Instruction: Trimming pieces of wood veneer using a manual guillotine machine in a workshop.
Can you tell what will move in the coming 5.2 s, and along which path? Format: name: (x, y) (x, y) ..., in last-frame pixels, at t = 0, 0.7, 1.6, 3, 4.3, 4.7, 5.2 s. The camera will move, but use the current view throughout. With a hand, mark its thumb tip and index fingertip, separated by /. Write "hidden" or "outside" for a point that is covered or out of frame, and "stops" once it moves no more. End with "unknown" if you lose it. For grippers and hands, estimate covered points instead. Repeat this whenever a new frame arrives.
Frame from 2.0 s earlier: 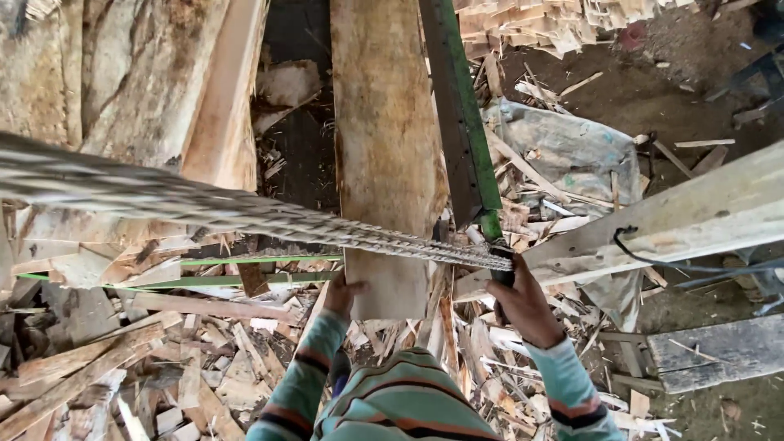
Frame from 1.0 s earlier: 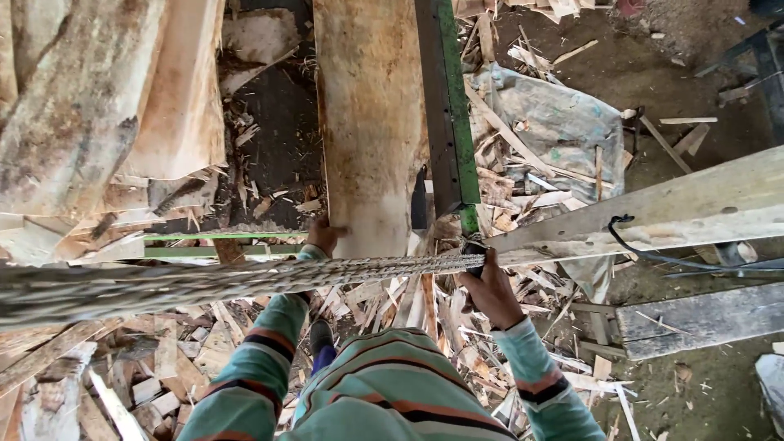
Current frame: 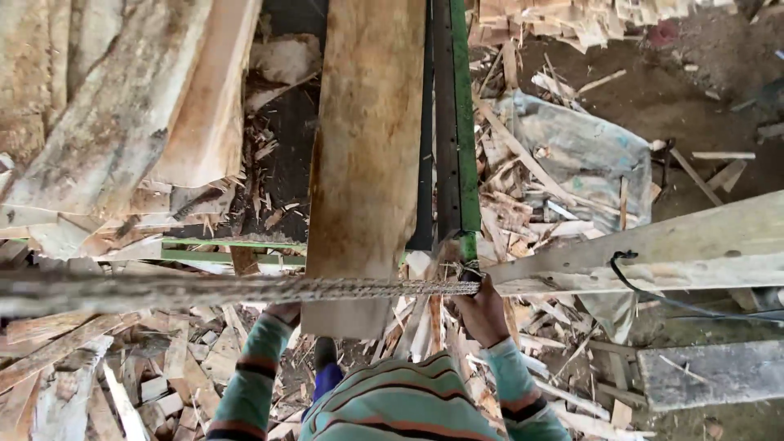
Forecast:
guillotine blade lever, green with black handle: (456, 129) (470, 101) stops
long rectangular tan veneer sheet: (368, 159) (342, 182) outside hidden hidden hidden hidden
streaked veneer sheet with jagged forked ends: hidden hidden hidden outside outside outside (42, 134)
left hand: (325, 275)/(325, 260) (318, 301)/(309, 283) outside (224, 348)/(227, 338) (9, 224)/(31, 224) (56, 249)/(61, 241) (94, 269)/(102, 268)
right hand: (455, 288)/(469, 278) (361, 371)/(356, 366) (53, 310)/(39, 291) (294, 332)/(293, 324) (28, 179)/(44, 187) (104, 203)/(113, 180) (228, 246)/(243, 226)

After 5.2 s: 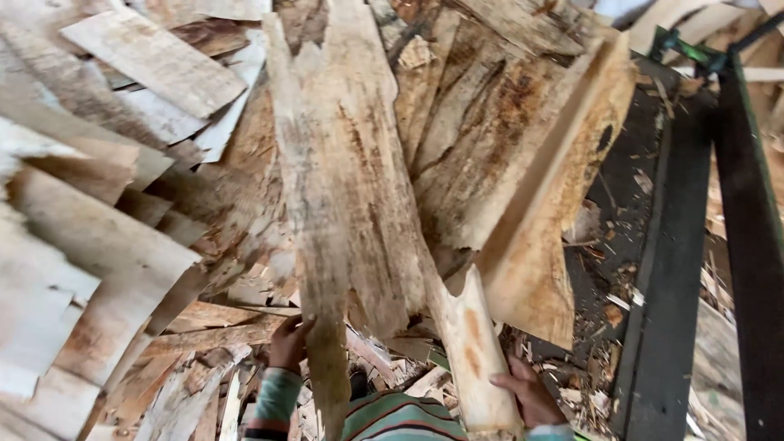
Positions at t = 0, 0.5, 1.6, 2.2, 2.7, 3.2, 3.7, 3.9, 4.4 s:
guillotine blade lever, green with black handle: (753, 245) (753, 245) (753, 245) (753, 245) outside outside outside outside outside
streaked veneer sheet with jagged forked ends: (345, 184) (391, 181) (614, 315) (622, 290) (626, 284) (632, 277) (622, 279) (617, 278) (613, 277)
left hand: (312, 316)/(308, 311) (343, 302)/(340, 289) (532, 362)/(532, 346) (533, 359)/(536, 344) (557, 351)/(561, 331) (561, 348)/(563, 327) (558, 345)/(560, 326) (551, 340)/(547, 318) (553, 335)/(552, 314)
right hand: (492, 380)/(486, 349) (529, 414)/(524, 392) outside outside outside outside outside outside outside

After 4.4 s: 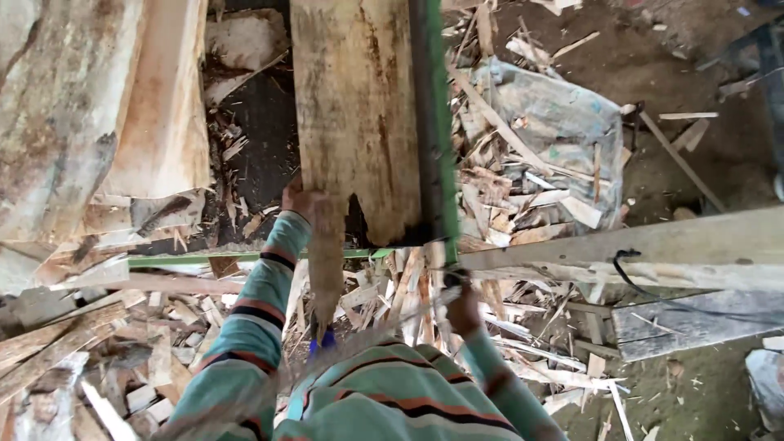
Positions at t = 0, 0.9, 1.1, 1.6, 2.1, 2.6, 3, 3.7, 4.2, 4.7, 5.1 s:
guillotine blade lever, green with black handle: (435, 129) (482, 149) (482, 149) (482, 149) (482, 149) (482, 149) (491, 162) (521, 165) (489, 140) (476, 138) (471, 148)
streaked veneer sheet with jagged forked ends: (358, 104) (343, 130) (348, 143) (356, 122) (347, 147) (288, 110) (169, 116) (228, 150) (229, 141) (232, 147) (237, 143)
left hand: (322, 190)/(318, 172) (291, 245)/(291, 225) (290, 249)/(289, 225) (299, 243)/(300, 218) (298, 185)/(301, 179) (250, 125)/(258, 113) (283, 173)/(271, 172) (304, 194)/(308, 196) (323, 178)/(322, 182) stops
right hand: (446, 289)/(458, 265) (418, 314)/(415, 304) (413, 283)/(410, 276) (415, 267)/(407, 256) (431, 273)/(419, 272) (437, 292)/(419, 285) (510, 322)/(497, 303) (507, 306)/(510, 284) (487, 285)/(494, 270) (480, 279)/(488, 263) (480, 273)/(494, 257)

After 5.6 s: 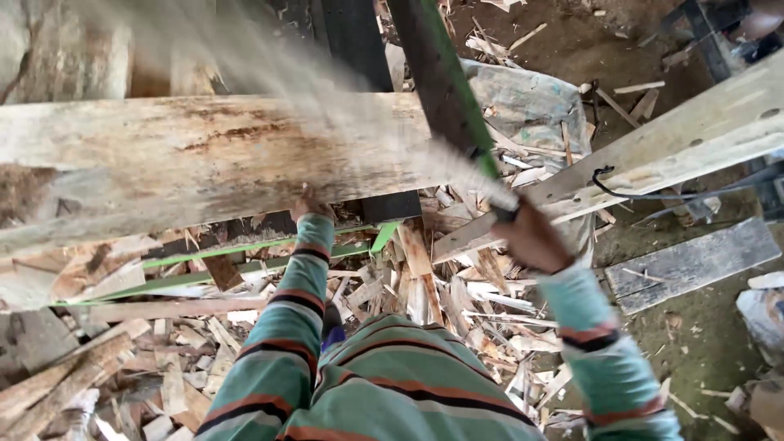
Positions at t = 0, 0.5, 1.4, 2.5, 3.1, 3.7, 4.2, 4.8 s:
guillotine blade lever, green with black handle: (443, 74) (418, 122) (472, 83) (451, 95) (446, 101) (460, 100) (458, 103) (467, 113)
streaked veneer sheet with jagged forked ends: (214, 159) (203, 187) (227, 231) (300, 201) (309, 198) (295, 194) (285, 212) (229, 259)
left hand: (301, 179)/(309, 180) (294, 187)/(303, 188) (324, 293)/(326, 279) (232, 218)/(228, 202) (252, 249)/(255, 235) (318, 307)/(323, 294) (299, 305)/(310, 295) (185, 333)/(159, 346)
right hand: (491, 228)/(495, 204) (439, 266)/(452, 245) (475, 268)/(481, 247) (480, 263)/(482, 244) (480, 266)/(482, 244) (486, 265)/(486, 252) (484, 267)/(484, 249) (483, 271)/(483, 251)

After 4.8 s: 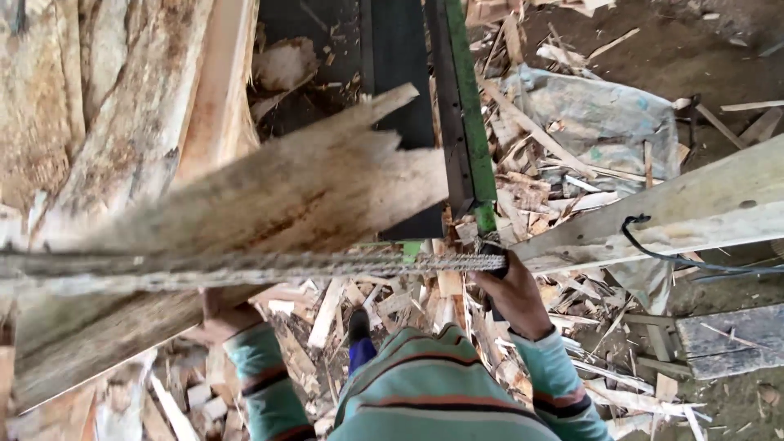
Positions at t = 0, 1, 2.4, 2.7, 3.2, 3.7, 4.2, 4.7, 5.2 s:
guillotine blade lever, green with black handle: (461, 110) (470, 150) (444, 144) (455, 139) (435, 144) (424, 38) stops
streaked veneer sheet with jagged forked ends: (239, 233) (250, 230) (251, 232) (253, 223) (246, 235) (221, 258) (215, 329) outside hidden
left hand: (189, 292)/(170, 301) (159, 264)/(174, 256) (216, 272)/(223, 267) (216, 273)/(218, 264) (215, 275)/(222, 268) (183, 298)/(188, 290) (111, 378)/(117, 370) outside (192, 433)/(182, 438)
right hand: (472, 273)/(479, 254) (477, 277)/(486, 261) (456, 264)/(468, 251) (471, 262)/(477, 252) (445, 269)/(463, 258) (497, 255)/(483, 254) (481, 316)/(495, 294) (295, 329)/(282, 324) (218, 388)/(220, 372)

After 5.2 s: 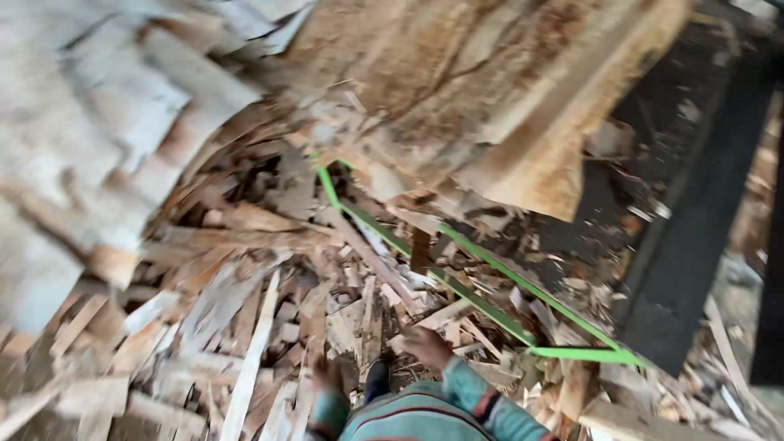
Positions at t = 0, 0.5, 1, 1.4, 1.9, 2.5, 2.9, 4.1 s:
rough cracked brown veneer sheet: (380, 49) (380, 49) (380, 49) (380, 49) (380, 49) (380, 49) (468, 64) (504, 138)
left hand: (338, 348)/(324, 342) (419, 385)/(408, 348) (451, 336)/(440, 303) (445, 201)/(427, 177) (443, 182)/(415, 168) (442, 176)/(418, 145) (421, 193)/(418, 167) (430, 190)/(423, 174)
right hand: (400, 344)/(401, 331) (464, 405)/(465, 394) (509, 343)/(506, 334) (518, 292)/(517, 289) (524, 282)/(523, 276) (508, 199)/(497, 192) (463, 136)/(463, 137) (552, 198)/(546, 195)

